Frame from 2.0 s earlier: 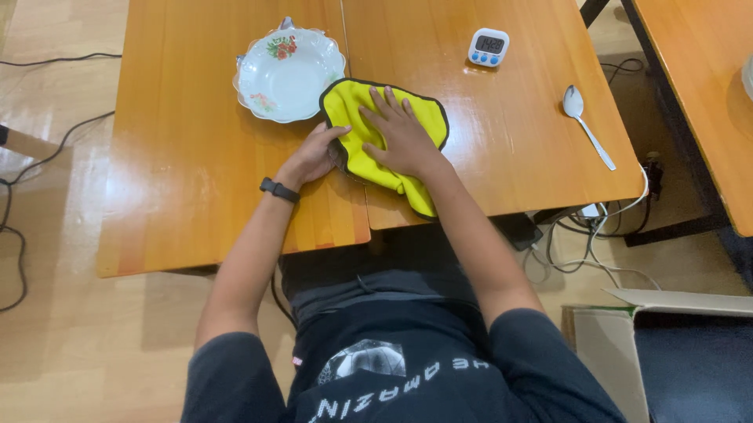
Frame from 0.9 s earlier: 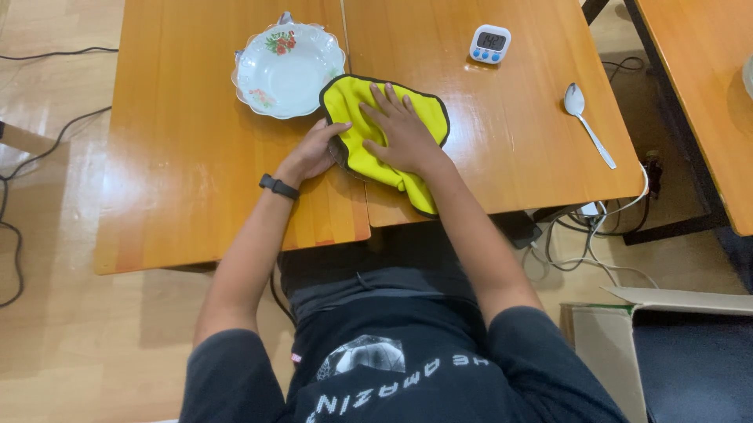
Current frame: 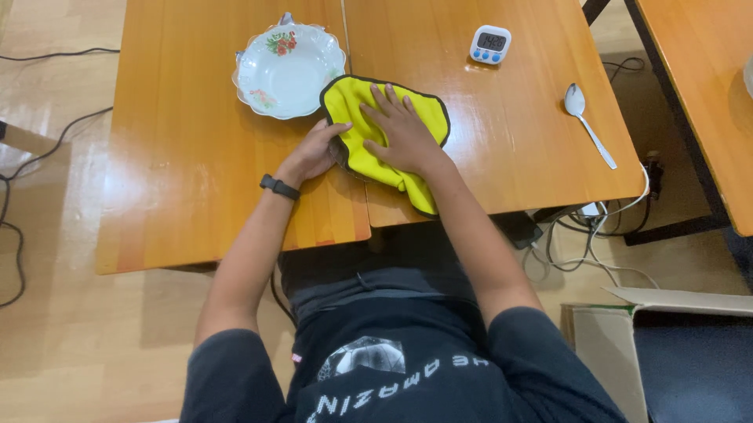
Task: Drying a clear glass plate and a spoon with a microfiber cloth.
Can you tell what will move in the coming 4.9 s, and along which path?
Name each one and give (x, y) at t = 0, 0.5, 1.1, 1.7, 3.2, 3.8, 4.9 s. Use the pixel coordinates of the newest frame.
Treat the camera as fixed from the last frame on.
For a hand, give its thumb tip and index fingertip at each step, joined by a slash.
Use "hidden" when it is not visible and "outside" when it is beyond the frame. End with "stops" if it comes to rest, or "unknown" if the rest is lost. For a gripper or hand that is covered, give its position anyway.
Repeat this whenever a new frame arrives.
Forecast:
right hand: (366, 145)/(359, 107) (365, 145)/(360, 107) (366, 145)/(361, 107) (366, 145)/(361, 107) (369, 153)/(355, 126) (374, 145)/(362, 121) (370, 140)/(366, 97)

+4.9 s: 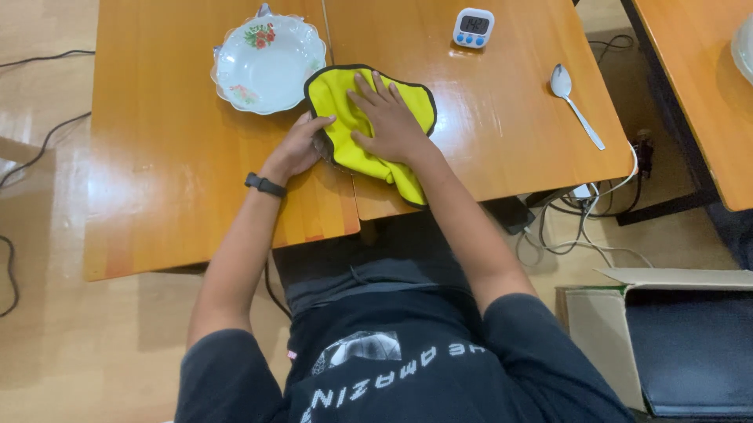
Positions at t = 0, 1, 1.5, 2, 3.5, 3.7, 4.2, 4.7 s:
yellow and grey microfiber cloth: (371, 123) (372, 123) (373, 123) (373, 124) (371, 131) (377, 131) (378, 129) (395, 129)
metal spoon: (574, 107) (574, 107) (574, 107) (574, 107) (574, 107) (574, 107) (553, 103) (526, 86)
right hand: (356, 135)/(350, 91) (357, 135)/(351, 93) (357, 136)/(351, 93) (356, 135)/(351, 93) (360, 138)/(344, 114) (440, 98)/(436, 63) (555, 101)/(552, 99) (527, 103)/(533, 90)

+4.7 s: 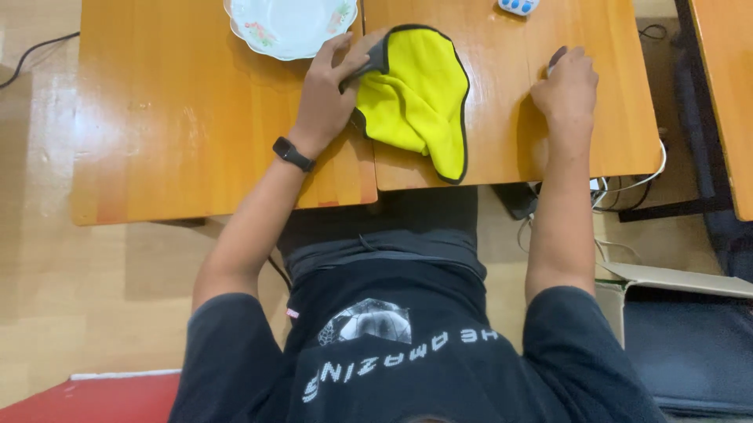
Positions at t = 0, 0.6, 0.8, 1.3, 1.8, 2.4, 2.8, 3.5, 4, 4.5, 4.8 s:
yellow and grey microfiber cloth: (414, 94) (376, 101) (379, 103) (363, 104) (372, 103) (370, 104) (364, 101) (363, 109) (373, 90) stops
metal spoon: (554, 66) (360, 46) (328, 56) (334, 99) (331, 104) (328, 120) (323, 112) (318, 108) (351, 47) stops
left hand: (355, 80)/(369, 58) (307, 35)/(340, 30) (329, 38)/(331, 41) (338, 51)/(324, 23) (312, 40)/(329, 37) (332, 61)/(355, 68) (322, 69)/(347, 55) (345, 53)/(346, 49) (355, 62)/(350, 47) (351, 66)/(353, 52) (357, 71)/(359, 64)
right hand: (547, 84)/(556, 71) (378, 57)/(368, 48) (336, 66)/(327, 39) (349, 73)/(345, 60) (385, 38)/(409, 22) (363, 88)/(352, 47) (344, 71)/(350, 32) (348, 71)/(354, 46) (383, 37)/(389, 26) (383, 38)/(378, 39) (393, 34)/(386, 42)

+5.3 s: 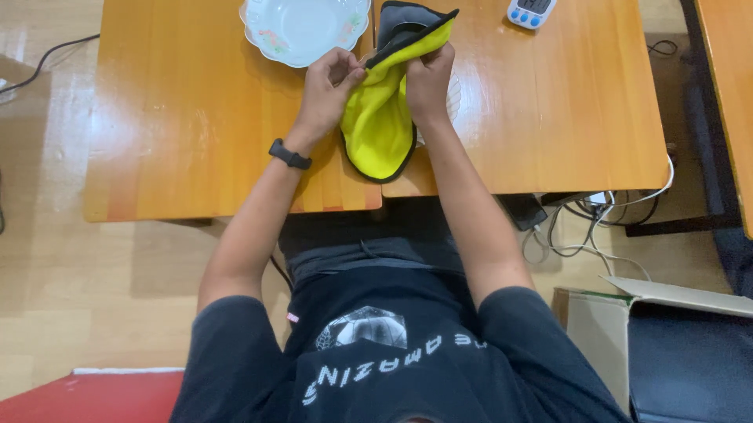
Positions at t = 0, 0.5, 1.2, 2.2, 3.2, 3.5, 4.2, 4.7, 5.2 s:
left hand: (365, 74)/(359, 70) (363, 68)/(354, 67) (357, 76)/(367, 71) (355, 68)/(349, 81) (349, 65)/(344, 78) (347, 70)/(341, 78) (354, 71)/(347, 78) (349, 74)/(345, 80) (348, 81)/(348, 82)
right hand: (405, 45)/(405, 40) (402, 45)/(399, 42) (400, 45)/(399, 42) (390, 54)/(388, 42) (391, 49)/(396, 35) (382, 60)/(378, 48) (388, 56)/(385, 44) (390, 60)/(400, 37) (376, 64)/(380, 45)

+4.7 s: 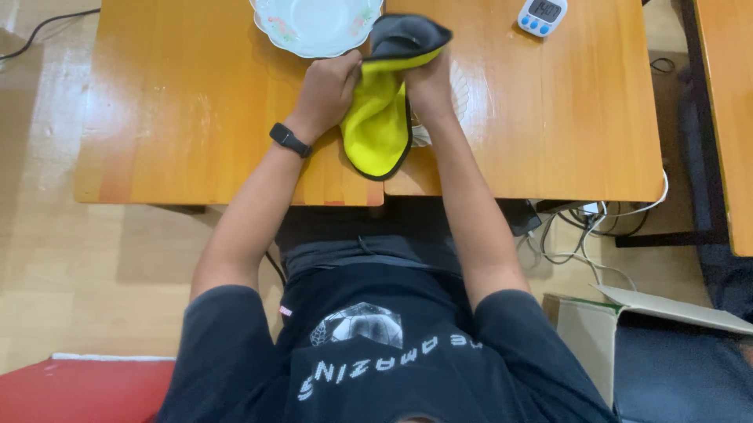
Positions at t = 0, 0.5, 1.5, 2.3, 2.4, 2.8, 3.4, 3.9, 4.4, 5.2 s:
right hand: (399, 56)/(411, 34) (385, 59)/(391, 40) (384, 58)/(396, 33) (373, 69)/(380, 44) (377, 58)/(387, 37) (369, 63)/(379, 51) (397, 53)/(402, 41) (392, 57)/(397, 39) (387, 72)/(384, 54) (382, 66)/(383, 50)

